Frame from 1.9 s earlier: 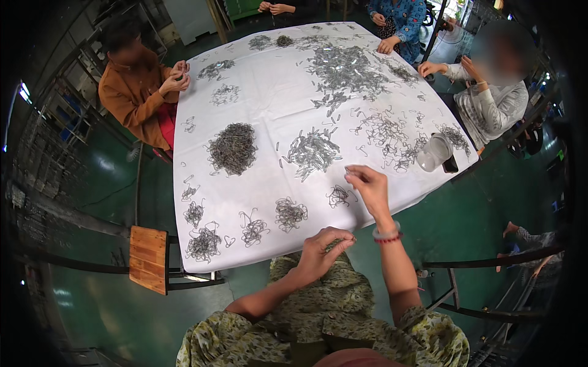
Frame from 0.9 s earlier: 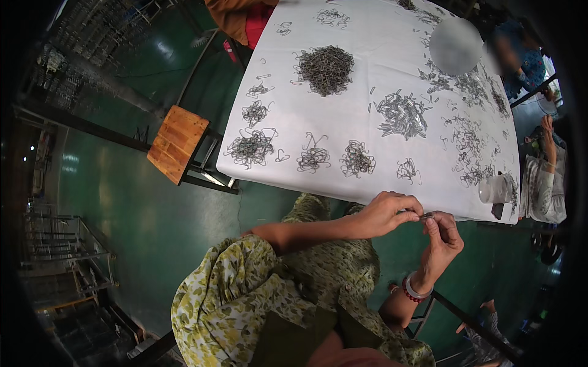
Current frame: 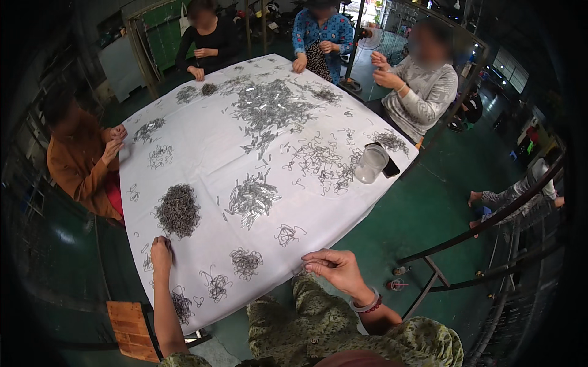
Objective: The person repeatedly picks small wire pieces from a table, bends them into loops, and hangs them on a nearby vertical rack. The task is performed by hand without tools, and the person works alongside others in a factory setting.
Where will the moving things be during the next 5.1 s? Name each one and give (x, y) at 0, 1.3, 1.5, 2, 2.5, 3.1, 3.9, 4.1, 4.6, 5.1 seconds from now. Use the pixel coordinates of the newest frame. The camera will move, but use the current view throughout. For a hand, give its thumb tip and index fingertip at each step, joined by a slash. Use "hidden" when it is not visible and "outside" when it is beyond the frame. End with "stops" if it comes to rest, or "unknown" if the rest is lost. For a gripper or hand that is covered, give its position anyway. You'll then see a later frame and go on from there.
chain of linked wire hooks and small metal pieces: (300, 269) (312, 267) (312, 268) (302, 276) (302, 279) (299, 271) (299, 270) (300, 266) (307, 287) (308, 286)
left hand: (167, 241)/(166, 240) (309, 271)/(308, 266) (308, 270)/(307, 265) (300, 276)/(299, 273) (301, 279)/(301, 275) (290, 258)/(288, 254) (293, 261)/(290, 255) (296, 266)/(294, 260) (205, 255)/(204, 251) (176, 236)/(175, 238)
right hand: (310, 265)/(306, 255) (316, 271)/(316, 262) (317, 268)/(316, 258) (279, 209)/(273, 208) (277, 216)/(272, 209) (305, 264)/(301, 261) (299, 259)/(297, 255) (301, 259)/(298, 256) (316, 280)/(317, 274) (312, 285)/(312, 277)

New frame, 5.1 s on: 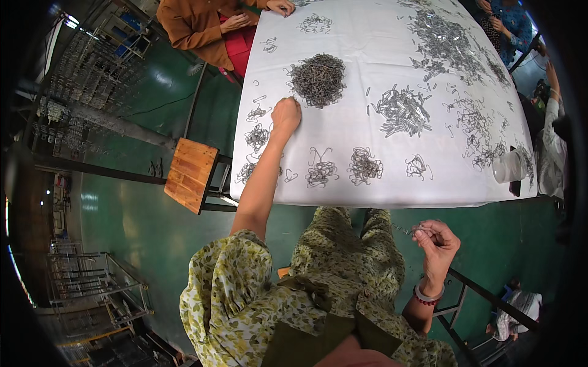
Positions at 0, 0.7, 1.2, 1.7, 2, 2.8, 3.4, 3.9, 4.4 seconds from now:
chain of linked wire hooks and small metal pieces: (413, 230) (406, 238) (408, 227) (410, 215) (409, 209) (401, 214) (418, 201) (408, 211) (405, 211)
left hand: (296, 104)/(294, 106) (294, 114)/(292, 113) (387, 182)/(389, 184) (407, 215)/(408, 212) (406, 209)/(407, 205) (409, 214)/(411, 210) (410, 204)/(413, 199) (357, 153)/(358, 142) (293, 107)/(290, 107)
right hand: (417, 232)/(422, 225) (411, 237)/(416, 229) (409, 228)/(412, 220) (411, 222)/(415, 212) (439, 194)/(438, 184) (424, 172)/(425, 165) (422, 204)/(424, 201) (421, 211)/(426, 205) (415, 211)/(419, 202)

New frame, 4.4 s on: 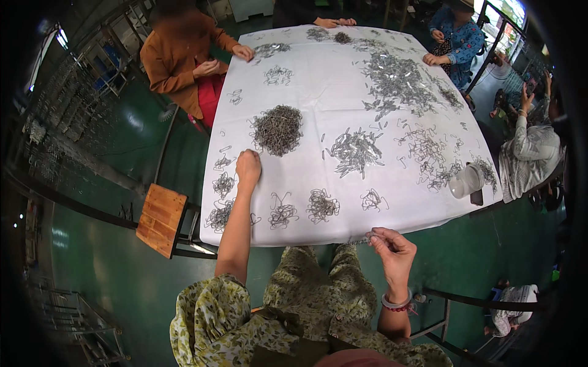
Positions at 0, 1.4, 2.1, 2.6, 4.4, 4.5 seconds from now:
chain of linked wire hooks and small metal pieces: (362, 240) (367, 239) (369, 232) (358, 239) (389, 243) (387, 241)
left hand: (256, 156)/(253, 156) (366, 236)/(366, 231) (365, 237)/(364, 232) (355, 241)/(356, 237) (375, 246)/(378, 239) (375, 246)/(378, 239)
right hand: (372, 239)/(374, 230) (371, 240)/(376, 229) (388, 223)/(391, 212) (360, 176)/(358, 175) (384, 245)/(388, 239) (385, 244)/(388, 238)

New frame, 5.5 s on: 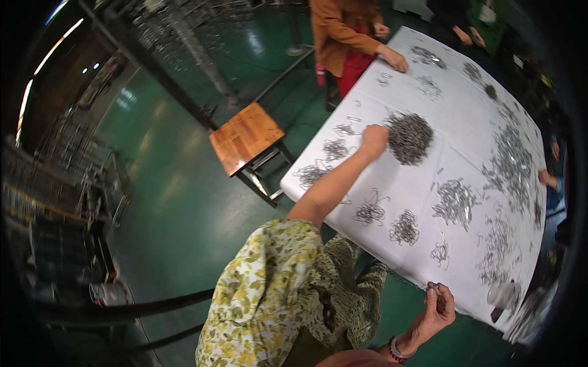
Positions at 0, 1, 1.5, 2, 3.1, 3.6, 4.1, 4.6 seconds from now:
chain of linked wire hooks and small metal pieces: (424, 287) (434, 270) (423, 283) (418, 284) (428, 285) (428, 283) (433, 293) (429, 287)
left hand: (374, 135)/(375, 134) (430, 273)/(433, 267) (421, 281)/(424, 278) (415, 285)/(418, 281) (424, 234)/(428, 228) (402, 156)/(402, 152) (430, 148)/(428, 150) (410, 185)/(414, 181)
right hand: (429, 290)/(437, 284) (429, 276)/(439, 267) (463, 242)/(465, 237) (442, 233)/(441, 231) (435, 289)/(440, 285) (431, 285)/(436, 279) (434, 299)/(442, 293) (432, 292)/(439, 287)

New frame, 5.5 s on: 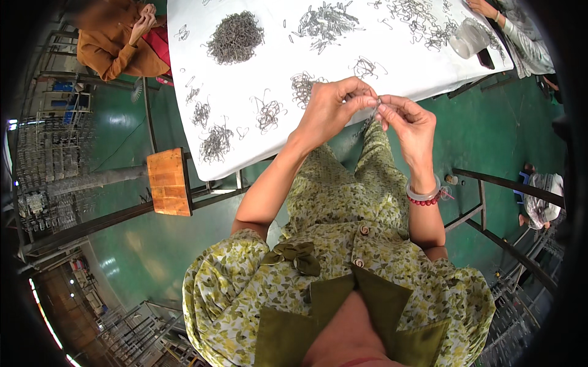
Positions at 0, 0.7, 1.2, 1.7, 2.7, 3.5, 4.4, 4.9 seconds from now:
chain of linked wire hooks and small metal pieces: (375, 110) (386, 104) (385, 100) (381, 107) (390, 96) (386, 118) (390, 106) (438, 97)
left hand: (373, 104)/(373, 98) (383, 97)/(377, 92) (383, 98)/(380, 93) (382, 111)/(378, 105) (387, 106)/(386, 100) (261, 40)/(256, 42) (386, 104)/(387, 100) (444, 80)/(449, 71)
right hand: (381, 106)/(379, 97) (392, 104)/(391, 93) (402, 81)/(401, 68) (367, 35)/(365, 34) (396, 90)/(396, 83) (393, 118)/(396, 111) (397, 107)/(395, 95) (452, 96)/(458, 81)

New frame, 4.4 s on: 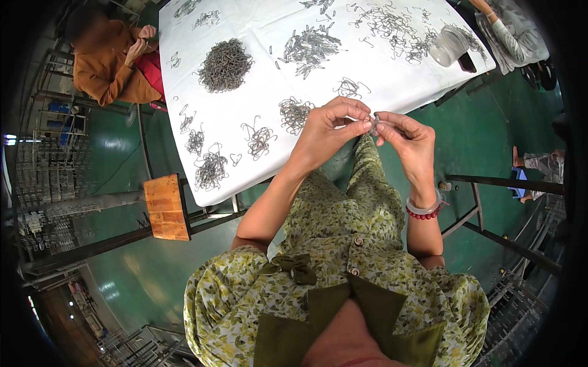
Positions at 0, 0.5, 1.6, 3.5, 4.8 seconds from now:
chain of linked wire hooks and small metal pieces: (373, 127) (416, 114) (517, 327) hidden hidden
left hand: (368, 125)/(370, 121) (421, 97)/(425, 88) (384, 128)/(390, 120) (308, 150)/(306, 145) (212, 58)/(215, 64)
right hand: (379, 127)/(377, 115) (430, 111)/(435, 96) unknown

